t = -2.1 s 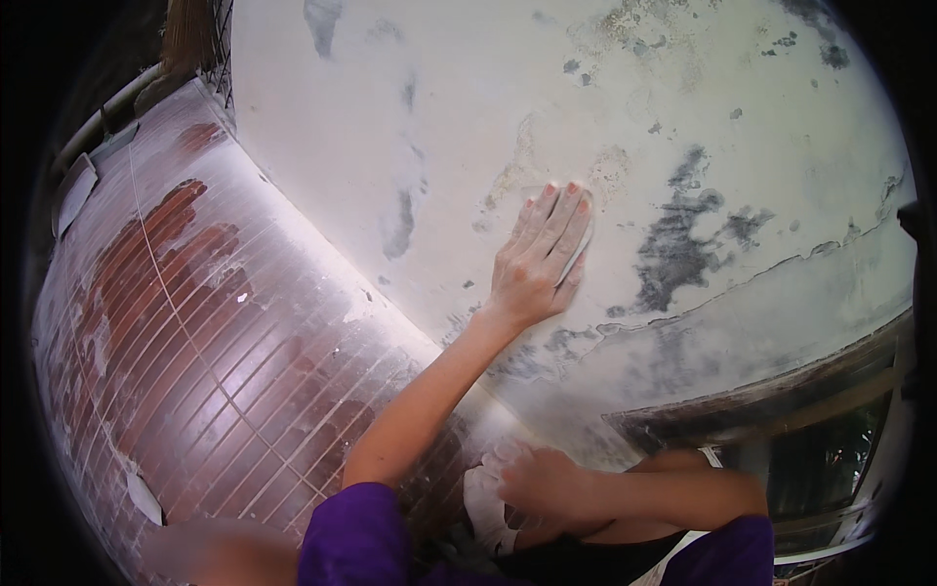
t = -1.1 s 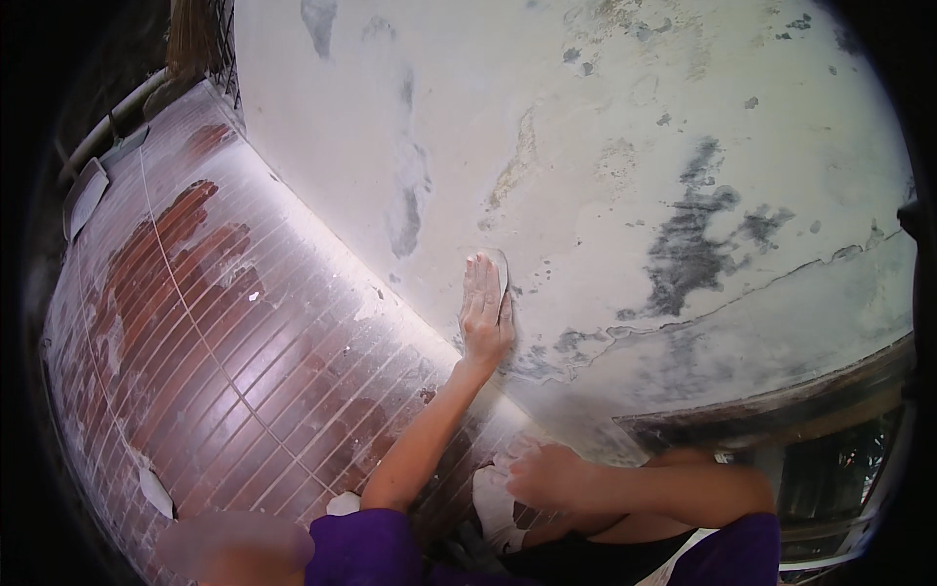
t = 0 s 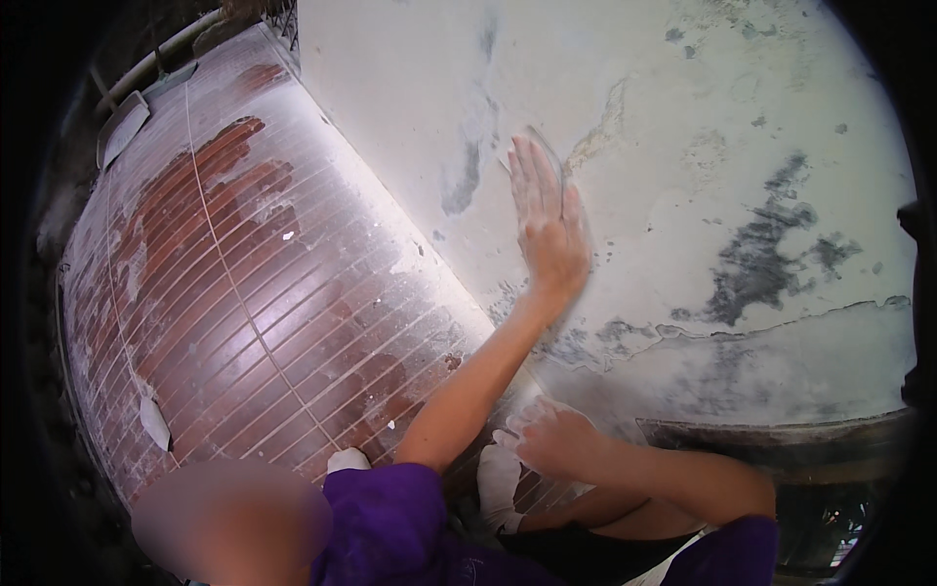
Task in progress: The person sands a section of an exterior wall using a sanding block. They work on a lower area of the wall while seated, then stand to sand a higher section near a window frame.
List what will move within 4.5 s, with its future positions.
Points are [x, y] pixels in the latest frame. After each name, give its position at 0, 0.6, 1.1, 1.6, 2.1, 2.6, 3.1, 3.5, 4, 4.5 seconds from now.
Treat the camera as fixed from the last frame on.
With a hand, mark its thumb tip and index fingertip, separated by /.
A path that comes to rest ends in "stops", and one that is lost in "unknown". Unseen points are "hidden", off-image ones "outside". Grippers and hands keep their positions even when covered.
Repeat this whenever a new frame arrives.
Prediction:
folded sandpaper sheet: [540, 173] [555, 144] [551, 95] [599, 185] [629, 190] [664, 88] [686, 53] [670, 162] [631, 62] [592, 27]
left hand: [573, 191]/[532, 142] [589, 175]/[550, 120] [583, 130]/[555, 69] [614, 227]/[606, 162] [645, 234]/[649, 166] [699, 155]/[686, 73] [717, 109]/[700, 24] [705, 205]/[686, 122] [679, 93]/[627, 27] [638, 49]/[580, 7]
right hand: [521, 449]/[502, 436] [520, 446]/[510, 434] [540, 401]/[535, 383] [540, 399]/[537, 383] [535, 403]/[528, 381] [541, 402]/[526, 381] [540, 410]/[533, 399] [532, 410]/[509, 392] [549, 417]/[530, 402] [547, 418]/[546, 406]

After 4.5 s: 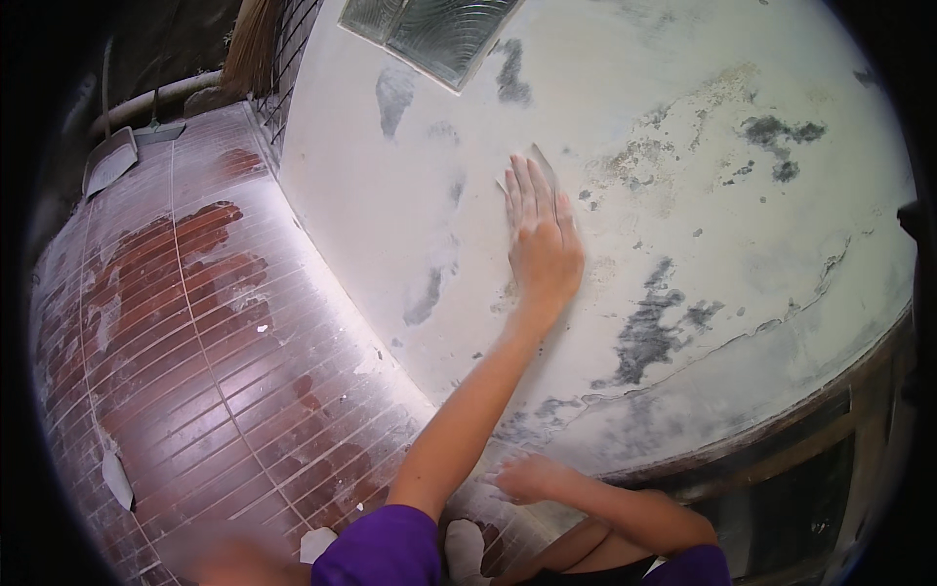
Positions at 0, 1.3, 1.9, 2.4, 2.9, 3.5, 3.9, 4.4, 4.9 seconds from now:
folded sandpaper sheet: [531, 183] [494, 352] [536, 325] [589, 257] [584, 293] [469, 368] [423, 309] [440, 272] [430, 283]
left hand: [561, 200]/[524, 166] [503, 369]/[511, 335] [539, 349]/[549, 309] [595, 295]/[604, 251] [591, 332]/[600, 290] [489, 367]/[468, 337] [440, 307]/[413, 288] [468, 280]/[439, 249] [457, 285]/[427, 264]
right hand: [501, 491]/[499, 482] [516, 509]/[494, 495] [503, 510]/[477, 496] [496, 517]/[476, 505] [496, 515]/[476, 504] [501, 512]/[483, 500] [507, 510]/[482, 497] [526, 499]/[500, 479] [533, 482]/[514, 456]

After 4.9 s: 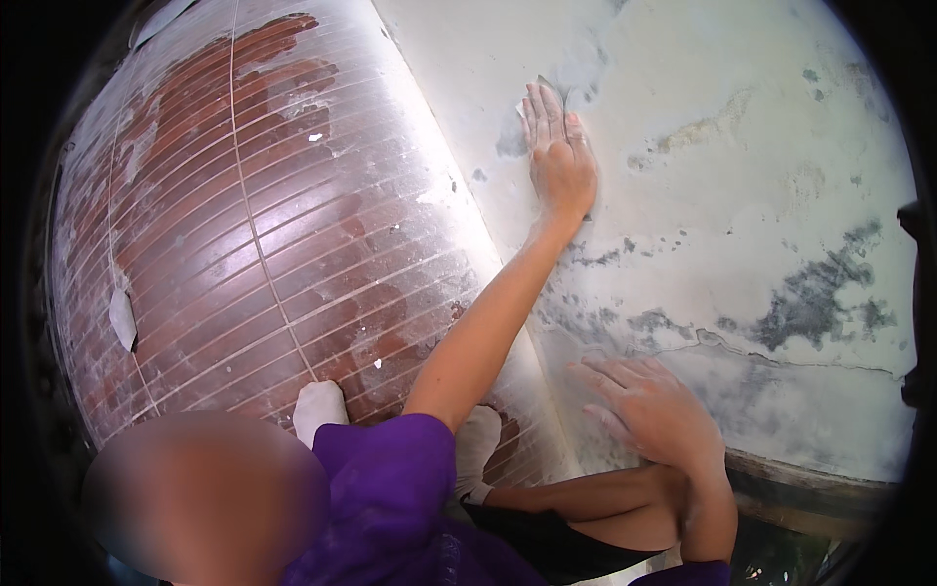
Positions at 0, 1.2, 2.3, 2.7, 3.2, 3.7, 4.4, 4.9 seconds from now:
folded sandpaper sheet: [545, 111] hidden [627, 189] [565, 251] [505, 166] [479, 156] [473, 152] [485, 194]
right hand: [592, 411]/[583, 367] [609, 427]/[602, 380] [630, 428]/[624, 381] [861, 346]/[888, 301] [829, 307]/[844, 267] [825, 306]/[835, 270] [821, 303]/[822, 270] [816, 307]/[812, 274]

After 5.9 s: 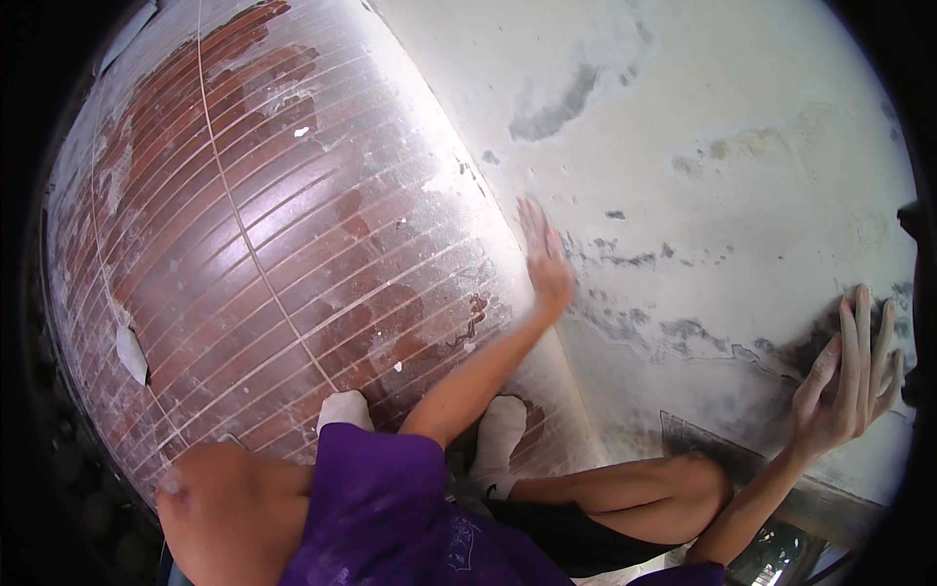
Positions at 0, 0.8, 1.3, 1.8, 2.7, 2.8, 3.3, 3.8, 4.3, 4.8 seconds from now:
folded sandpaper sheet: [537, 226] [477, 185] [441, 218] [518, 252] [502, 176] [498, 167] [520, 170] [562, 309] [523, 214] [539, 251]
left hand: [553, 224]/[528, 194] [480, 189]/[477, 193] [451, 233]/[436, 221] [528, 256]/[508, 227] [516, 176]/[494, 153] [513, 175]/[490, 150] [535, 180]/[513, 151] [574, 323]/[555, 293] [536, 222]/[513, 196] [556, 258]/[531, 229]
right hand: [844, 337]/[848, 300] [595, 437]/[581, 428] [544, 377]/[532, 359] [506, 404]/[514, 363] [515, 410]/[524, 370] unknown

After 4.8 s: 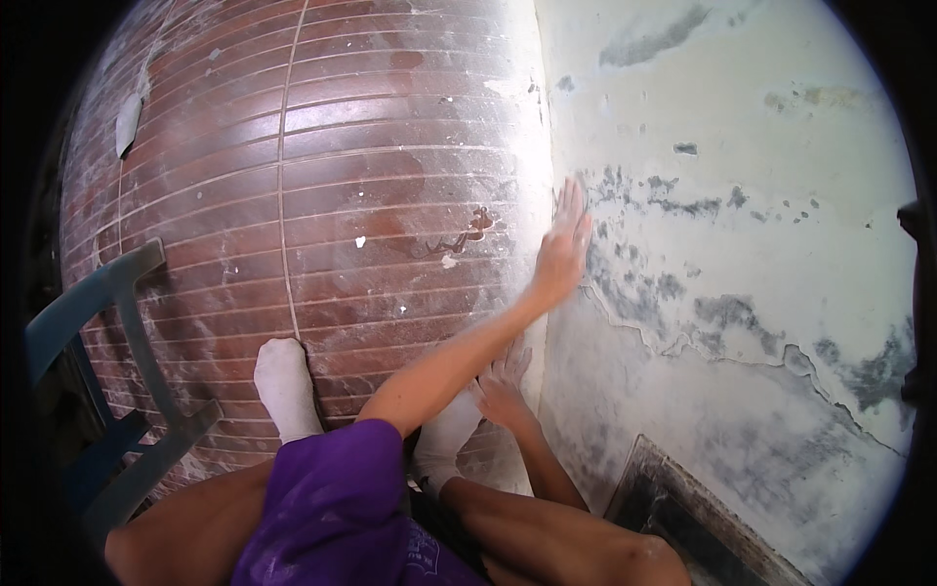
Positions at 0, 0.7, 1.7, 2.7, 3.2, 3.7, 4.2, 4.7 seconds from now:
folded sandpaper sheet: [572, 205] [574, 209] [619, 190] [646, 100] [660, 272] [652, 106] [571, 140] [585, 142]
left hand: [588, 218]/[574, 181] [592, 225]/[578, 183] [637, 207]/[623, 159] [676, 122]/[651, 77] [665, 313]/[674, 250] [679, 126]/[652, 88] [580, 159]/[571, 127] [588, 157]/[587, 123]

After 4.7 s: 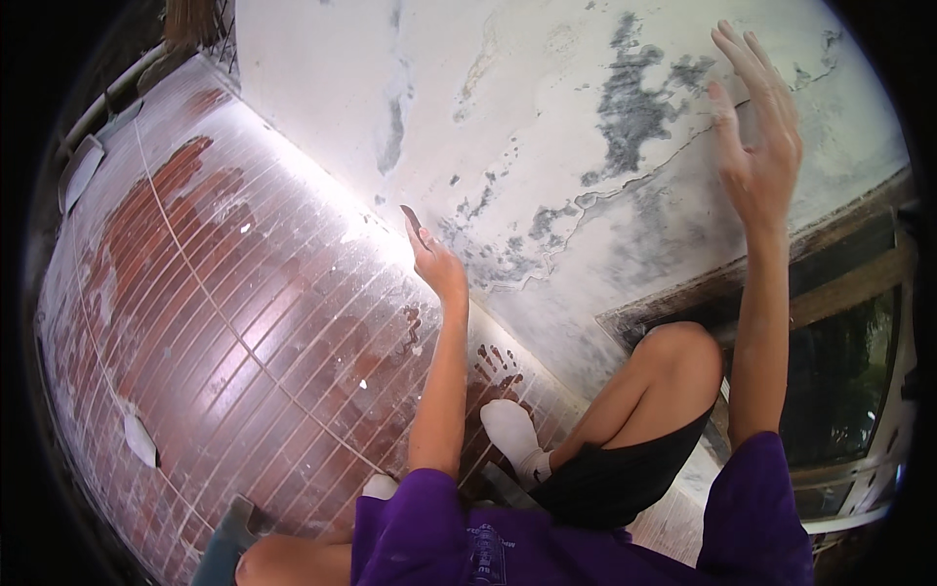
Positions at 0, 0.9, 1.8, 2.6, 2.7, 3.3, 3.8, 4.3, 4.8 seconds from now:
folded sandpaper sheet: [414, 224] [423, 224] [460, 217] [425, 217] [437, 227] [439, 245] [433, 251] [436, 239] [439, 222]
left hand: [423, 230]/[406, 213] [431, 230]/[414, 208] [477, 217]/[450, 199] [430, 205]/[410, 201] [442, 217]/[423, 212] [441, 235]/[426, 231] [433, 241]/[422, 234] [440, 230]/[424, 225] [446, 216]/[432, 208]
right hand: [725, 86]/[710, 38] [593, 160]/[571, 117] [575, 302]/[554, 263] [568, 318]/[546, 280] [565, 319]/[542, 279] [574, 331]/[550, 287] [576, 336]/[552, 294] [573, 338]/[550, 296] [565, 339]/[541, 301]

